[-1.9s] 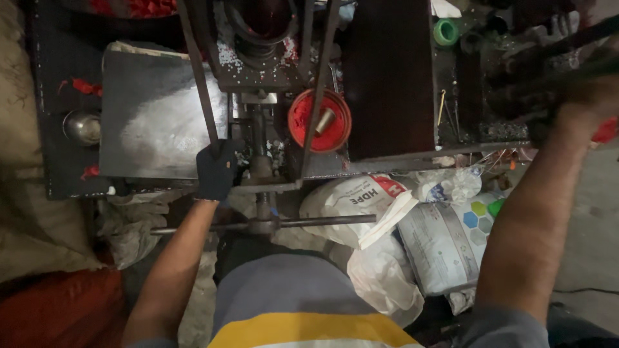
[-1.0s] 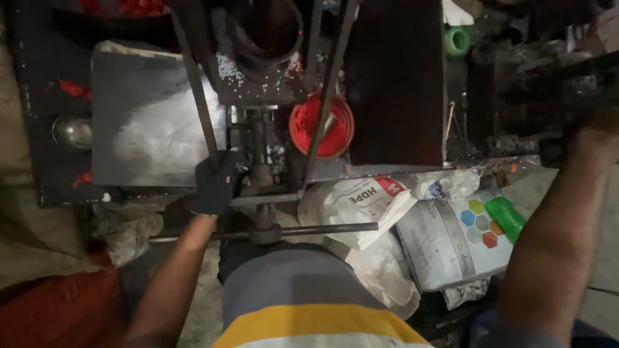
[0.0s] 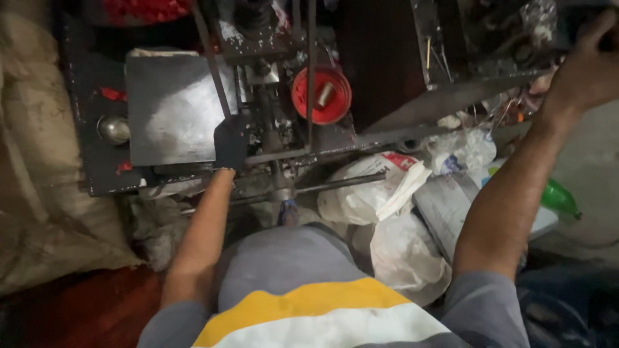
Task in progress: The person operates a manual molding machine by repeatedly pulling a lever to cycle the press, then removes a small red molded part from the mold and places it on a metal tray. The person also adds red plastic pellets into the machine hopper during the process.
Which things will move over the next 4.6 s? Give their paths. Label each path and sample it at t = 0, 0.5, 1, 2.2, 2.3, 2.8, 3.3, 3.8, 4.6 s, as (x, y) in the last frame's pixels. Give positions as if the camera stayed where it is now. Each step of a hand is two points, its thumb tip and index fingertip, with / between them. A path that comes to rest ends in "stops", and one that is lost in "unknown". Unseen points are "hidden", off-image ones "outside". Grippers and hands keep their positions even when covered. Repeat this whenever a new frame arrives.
small steel cup: (325, 95) (325, 95) (325, 95) (338, 85) (335, 84) hidden hidden hidden (340, 93)
dark spoked press lever: (580, 24) (539, 20) hidden hidden hidden hidden hidden hidden hidden
right hand: (607, 19)/(592, 32) (617, 39)/(593, 47) (575, 57)/(593, 54) (326, 93)/(324, 86) (324, 93)/(320, 85) (315, 100)/(302, 90) (323, 100)/(311, 95) (325, 99)/(316, 94) (335, 104)/(343, 80)

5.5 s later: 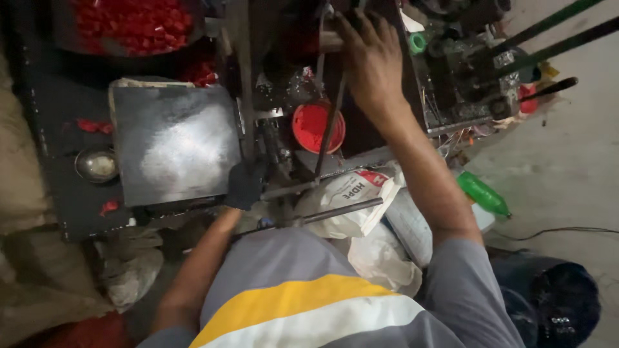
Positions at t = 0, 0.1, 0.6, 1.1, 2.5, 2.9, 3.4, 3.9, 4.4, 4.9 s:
small steel cup: (331, 41) (334, 39) (332, 35) (356, 101) (331, 118) stops
metal T-bar clamp handle: (290, 222) (290, 222) (290, 222) (290, 222) (290, 222) (290, 222) (290, 222) (276, 227) (287, 229) (294, 229)
dark spoked press lever: (551, 50) (551, 50) (551, 50) (551, 50) (551, 50) (551, 50) (527, 56) (490, 55) hidden hidden
left hand: (264, 160)/(263, 166) (263, 159)/(262, 162) (267, 159)/(267, 159) (268, 158)/(265, 153) (260, 158)/(262, 162) (258, 163)/(259, 158) (255, 163)/(253, 164) (227, 245)/(217, 235) (224, 238)/(215, 233) (247, 229)/(244, 225)
right hand: (347, 50)/(340, 11) (349, 47)/(339, 9) (356, 39)/(341, 0) (351, 104)/(364, 93) (345, 107)/(349, 87) (571, 51)/(573, 56) (531, 30)/(531, 36) (501, 118)/(506, 109) (390, 178)/(385, 190) (348, 230)/(338, 237)

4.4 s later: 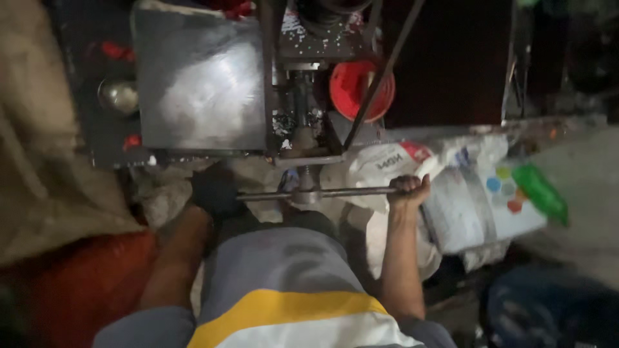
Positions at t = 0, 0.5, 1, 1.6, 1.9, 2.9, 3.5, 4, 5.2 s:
steel mold block: (303, 66) (303, 66) (303, 66) hidden hidden (240, 101) (204, 91) (184, 80) (176, 87)
left hand: (238, 196)/(230, 188) (264, 188)/(263, 183) (216, 126)/(223, 126) (280, 86)/(272, 69) (277, 86)/(267, 63) (231, 128)/(201, 82) (217, 126)/(181, 78) (214, 118)/(171, 68) (213, 123)/(168, 76)
right hand: (431, 174)/(421, 186) (359, 235)/(346, 238) (216, 193)/(225, 190) (338, 73)/(338, 70) (331, 77)/(331, 75) (326, 68)/(330, 59) (324, 77)/(336, 73) (373, 90)/(377, 89) (379, 87)/(385, 85)

